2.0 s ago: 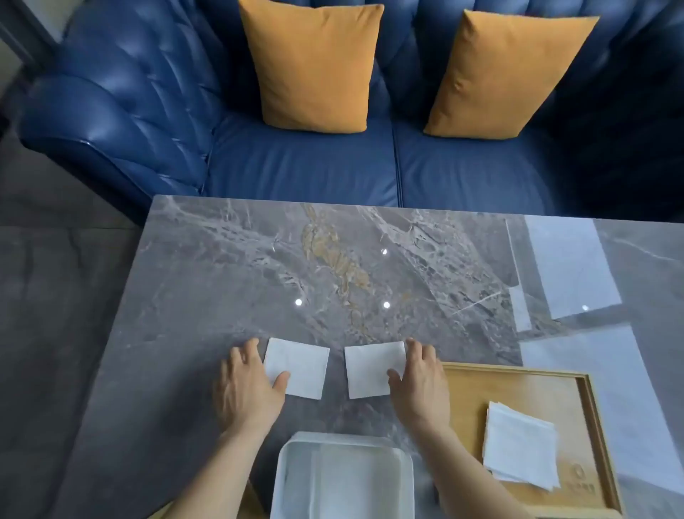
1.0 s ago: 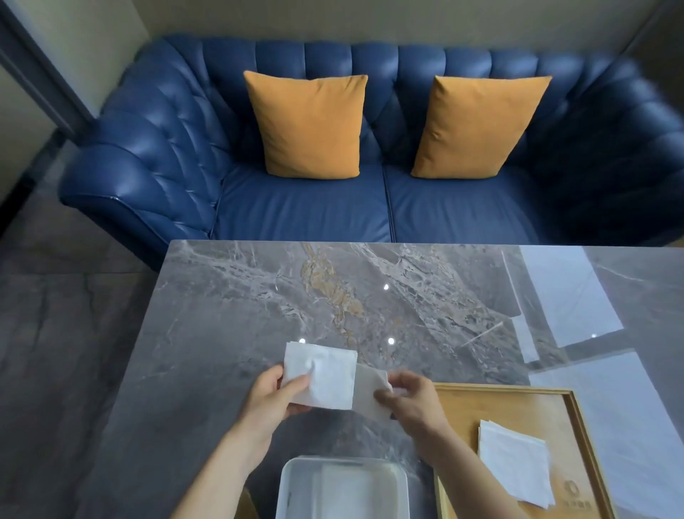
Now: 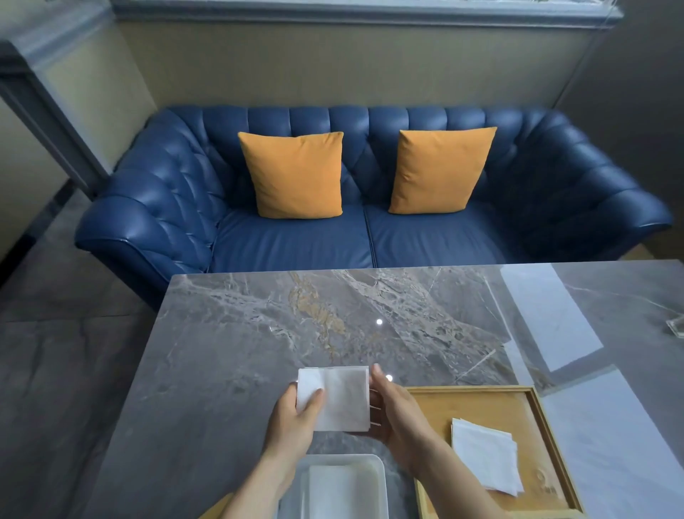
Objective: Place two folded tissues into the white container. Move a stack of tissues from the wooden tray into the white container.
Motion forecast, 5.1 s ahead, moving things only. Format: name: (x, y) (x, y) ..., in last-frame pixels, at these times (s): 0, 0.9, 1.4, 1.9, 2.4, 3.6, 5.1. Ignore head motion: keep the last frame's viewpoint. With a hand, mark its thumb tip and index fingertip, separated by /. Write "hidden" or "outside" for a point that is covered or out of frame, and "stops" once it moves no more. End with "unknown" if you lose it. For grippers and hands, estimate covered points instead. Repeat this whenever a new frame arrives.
folded white tissue: (333, 399) (340, 497) (343, 509) (342, 500) stops
left hand: (320, 392)/(323, 394) (316, 493)/(297, 490) (316, 494)/(310, 490) (322, 489)/(316, 482) (328, 505)/(324, 474) outside/(311, 490) (471, 448)/(447, 430)
right hand: (367, 371)/(342, 385) (371, 484)/(379, 453) (374, 497)/(375, 480) outside/(370, 490) outside/(366, 501) (370, 517)/(366, 470) (518, 460)/(525, 444)

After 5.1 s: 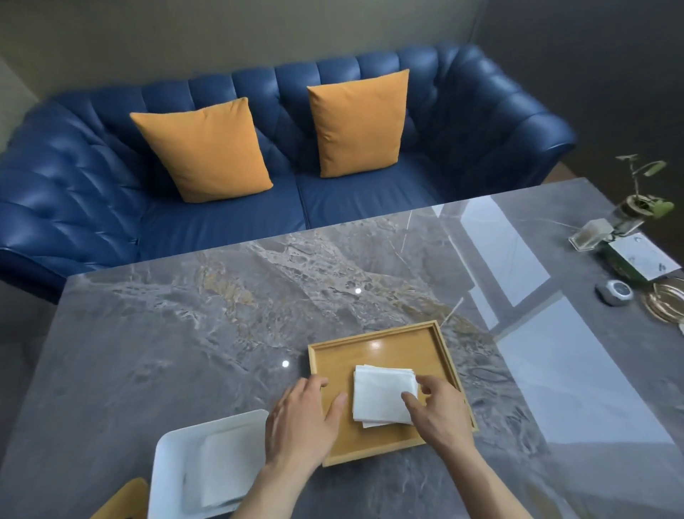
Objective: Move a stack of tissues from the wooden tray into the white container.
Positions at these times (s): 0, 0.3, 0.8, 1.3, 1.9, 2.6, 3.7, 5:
stack of white tissues: (385, 395) (385, 395) (389, 397) (388, 396) (385, 388) (286, 397) (220, 467) (230, 465)
left hand: (343, 389)/(329, 377) (366, 388)/(352, 383) (374, 391)/(357, 392) (385, 393)/(371, 388) (378, 384)/(365, 373) (256, 404)/(260, 396) (193, 458)/(184, 458) (210, 517)/(206, 468)
right hand: (404, 391)/(417, 376) (412, 386)/(426, 379) (413, 387)/(419, 382) (412, 393)/(418, 385) (409, 382)/(420, 382) (313, 387)/(315, 391) (248, 429)/(260, 442) (260, 484)/(258, 438)

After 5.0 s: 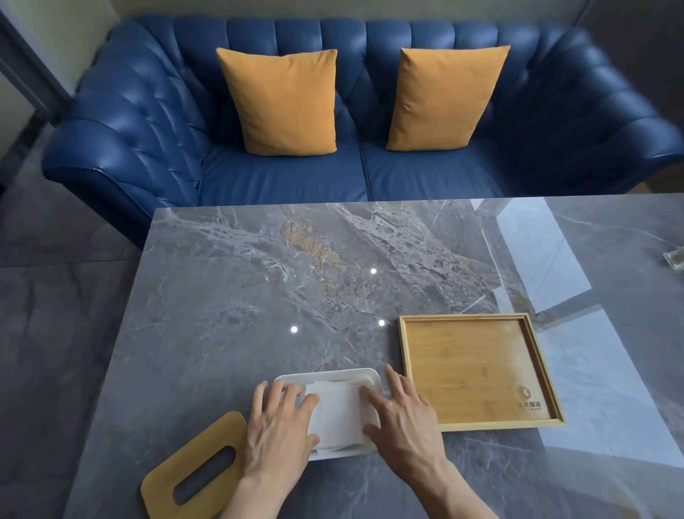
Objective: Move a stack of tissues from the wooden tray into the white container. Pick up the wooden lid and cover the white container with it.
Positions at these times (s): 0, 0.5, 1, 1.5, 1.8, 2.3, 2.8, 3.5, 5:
slotted wooden lid: (204, 474) (204, 474) (204, 474) (204, 474) (204, 474) (204, 474) (204, 474) (203, 477) (329, 411)
left hand: (317, 459)/(311, 414) (322, 455)/(316, 403) (320, 456)/(315, 404) (323, 454)/(317, 405) (323, 455)/(316, 405) (316, 441)/(306, 407) (202, 466)/(175, 438) (163, 506)/(139, 506) (287, 432)/(273, 402)
right hand: (366, 438)/(362, 395) (370, 425)/(362, 385) (368, 425)/(362, 386) (369, 424)/(363, 384) (368, 424)/(362, 383) (364, 430)/(367, 396) (241, 429)/(247, 389) (213, 456)/(234, 436) (376, 401)/(377, 381)

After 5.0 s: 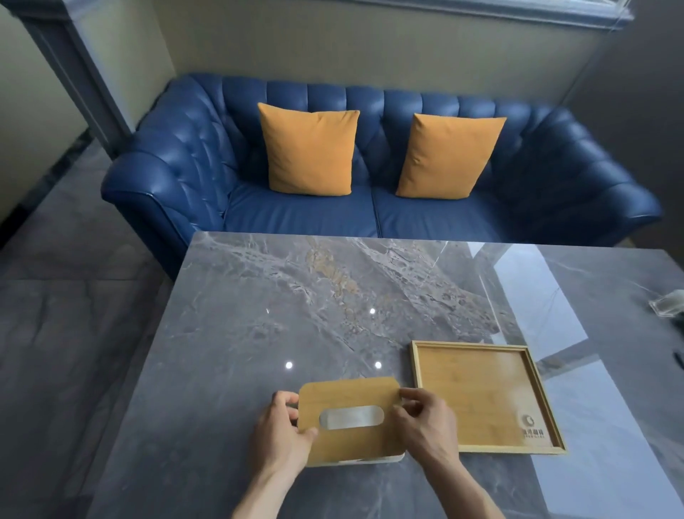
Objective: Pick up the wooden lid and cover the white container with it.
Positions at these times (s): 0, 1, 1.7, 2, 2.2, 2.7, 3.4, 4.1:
left hand: (314, 435)/(302, 406) (314, 432)/(305, 398) (309, 391)/(296, 383) (306, 388)/(304, 396) (308, 385)/(305, 398) (308, 386)/(306, 397) (332, 391)/(328, 368) (334, 385)/(330, 362)
right hand: (397, 410)/(396, 393) (400, 410)/(396, 398) (394, 382)/(395, 382) (393, 381)/(389, 398) (392, 381)/(389, 397) (390, 380)/(390, 397) (364, 392)/(364, 367) (363, 386)/(364, 365)

